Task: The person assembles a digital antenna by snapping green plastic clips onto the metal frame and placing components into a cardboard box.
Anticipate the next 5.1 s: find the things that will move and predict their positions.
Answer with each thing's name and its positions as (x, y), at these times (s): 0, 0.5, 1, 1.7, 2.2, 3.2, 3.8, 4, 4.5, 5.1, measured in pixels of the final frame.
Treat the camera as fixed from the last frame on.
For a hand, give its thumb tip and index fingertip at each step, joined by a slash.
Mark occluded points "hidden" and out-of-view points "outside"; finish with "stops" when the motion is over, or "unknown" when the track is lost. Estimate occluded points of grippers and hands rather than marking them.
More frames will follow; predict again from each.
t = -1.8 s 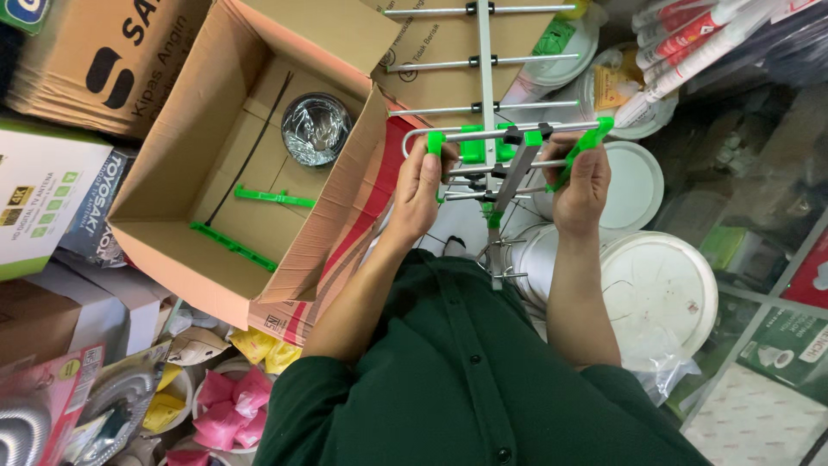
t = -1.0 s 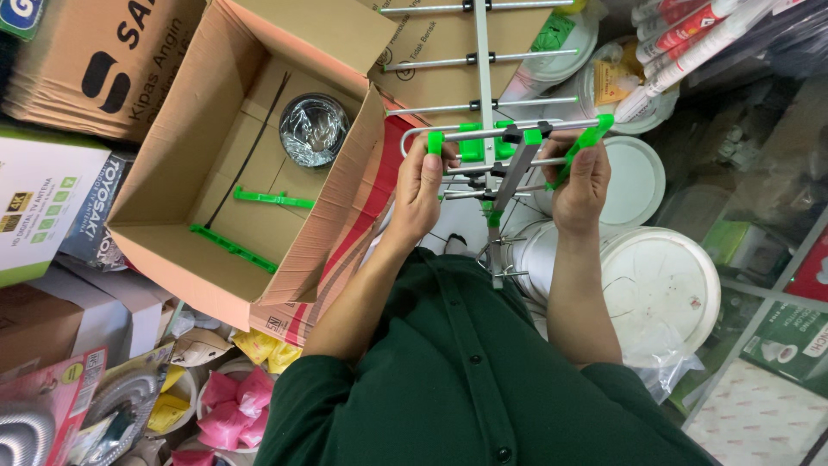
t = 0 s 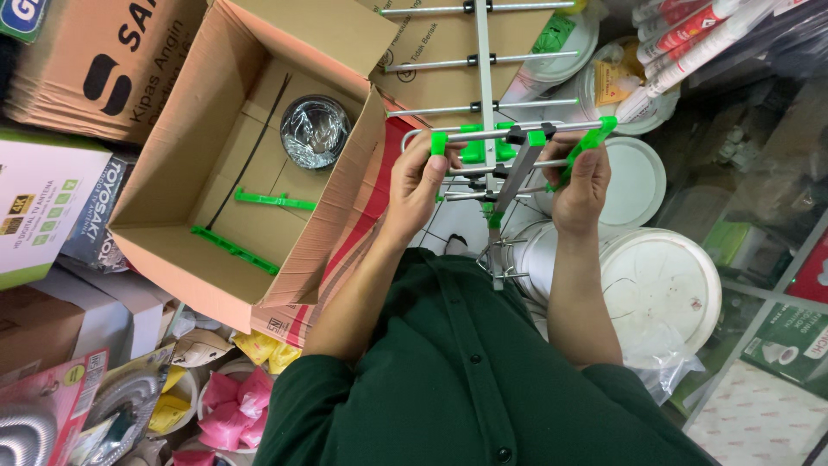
left hand: (444, 157)/(461, 147) (442, 161)/(460, 169) (436, 157)/(455, 169) (440, 157)/(449, 166) (435, 158)/(447, 170) (418, 158)/(466, 166) (422, 157)/(453, 170) (422, 159)/(452, 175) (419, 154)/(456, 166) (376, 108)/(451, 95)
right hand: (593, 153)/(562, 143) (593, 155)/(561, 144) (596, 151)/(563, 143) (592, 149)/(560, 140) (593, 150)/(559, 144) (595, 150)/(560, 143) (596, 147)/(561, 144) (594, 149)/(559, 143) (591, 151)/(556, 145) (666, 134)/(589, 81)

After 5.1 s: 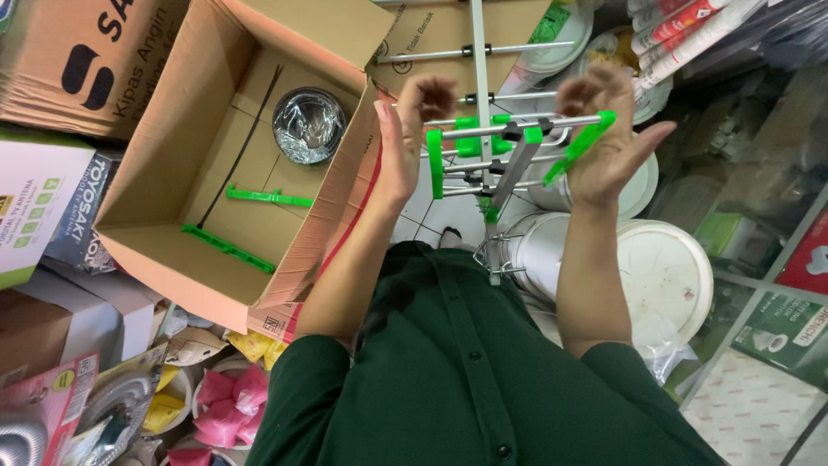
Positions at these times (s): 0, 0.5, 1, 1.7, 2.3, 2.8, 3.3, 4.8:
metal TV antenna with green plastic clips: (485, 140) (483, 104) (494, 75) (492, 123) (487, 137) (485, 134) (494, 129) (489, 127)
left hand: (373, 103)/(451, 88) (397, 93)/(458, 28) (403, 77)/(461, 20) (375, 121)/(435, 80) (415, 122)/(479, 139) (427, 125)/(475, 137) (392, 87)/(478, 95) (425, 119)/(482, 140)
right hand: (673, 132)/(594, 75) (656, 108)/(593, 21) (642, 92)/(572, 14) (660, 123)/(562, 89) (577, 130)/(504, 148) (586, 130)/(510, 142) (685, 88)/(565, 68) (601, 131)/(514, 134)

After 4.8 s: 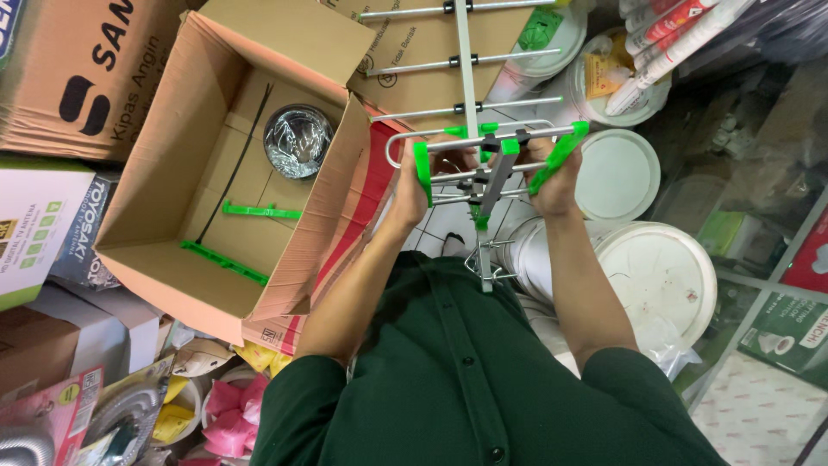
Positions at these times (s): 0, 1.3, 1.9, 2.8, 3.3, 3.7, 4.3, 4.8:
metal TV antenna with green plastic clips: (472, 142) (474, 147) (471, 147) (479, 162) (493, 170) (509, 173) (519, 171) (517, 169)
left hand: (407, 138)/(467, 154) (392, 186)/(414, 176) (460, 195)/(456, 184) (444, 166)/(454, 160) (463, 172)/(474, 165) (477, 175)/(487, 164) (487, 172)/(498, 162) (483, 173)/(494, 162)
right hand: (583, 141)/(500, 147) (587, 150)/(581, 141) (492, 192)/(488, 192) (545, 147)/(571, 116) (581, 145)/(588, 124) (610, 136)/(604, 132) (628, 144)/(619, 135) (626, 136)/(619, 134)

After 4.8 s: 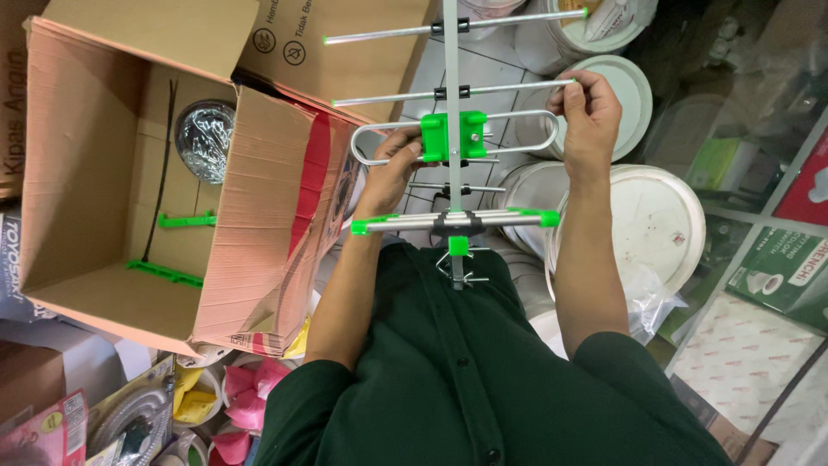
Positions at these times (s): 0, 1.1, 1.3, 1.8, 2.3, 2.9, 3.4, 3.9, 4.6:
right hand: (570, 82)/(563, 80) (596, 52)/(593, 31) (593, 7)/(578, 3) outside (572, 9)/(563, 25) outside outside outside/(568, 17) (545, 69)/(544, 92)

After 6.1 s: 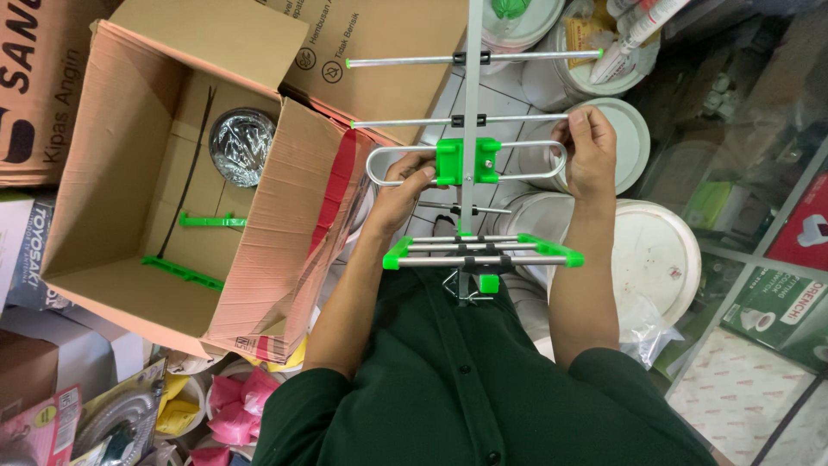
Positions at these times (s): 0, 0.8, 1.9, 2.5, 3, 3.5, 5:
metal TV antenna with green plastic clips: (468, 160) (465, 160) (455, 158) (448, 164) (465, 168) (481, 185) (497, 170)
left hand: (430, 170)/(443, 155) (428, 168)/(441, 154) (415, 167)/(425, 156) (418, 175)/(429, 158) (427, 180)/(439, 162) (436, 187)/(450, 171) (446, 184)/(460, 159)
right hand: (579, 112)/(570, 123) (576, 110)/(567, 121) (534, 135)/(527, 132) (532, 141)/(517, 141) outside (669, 8)/outside outside

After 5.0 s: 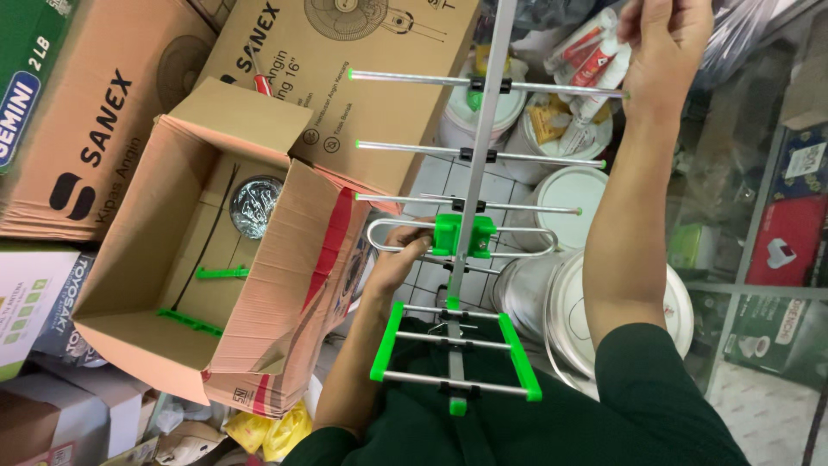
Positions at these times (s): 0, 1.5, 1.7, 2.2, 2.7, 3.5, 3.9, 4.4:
metal TV antenna with green plastic clips: (466, 227) (469, 239) (466, 239) (464, 245) (468, 246) (473, 232) (484, 218) (480, 211)
left hand: (428, 243)/(438, 223) (441, 256)/(453, 249) (434, 257)/(446, 249) (431, 263)/(442, 253) (436, 266)/(449, 258) (434, 263)/(450, 253) stops
right hand: outside (642, 77)/(627, 107) (666, 81)/(672, 44) (687, 36)/(681, 38) (692, 21)/(677, 46) outside outside outside

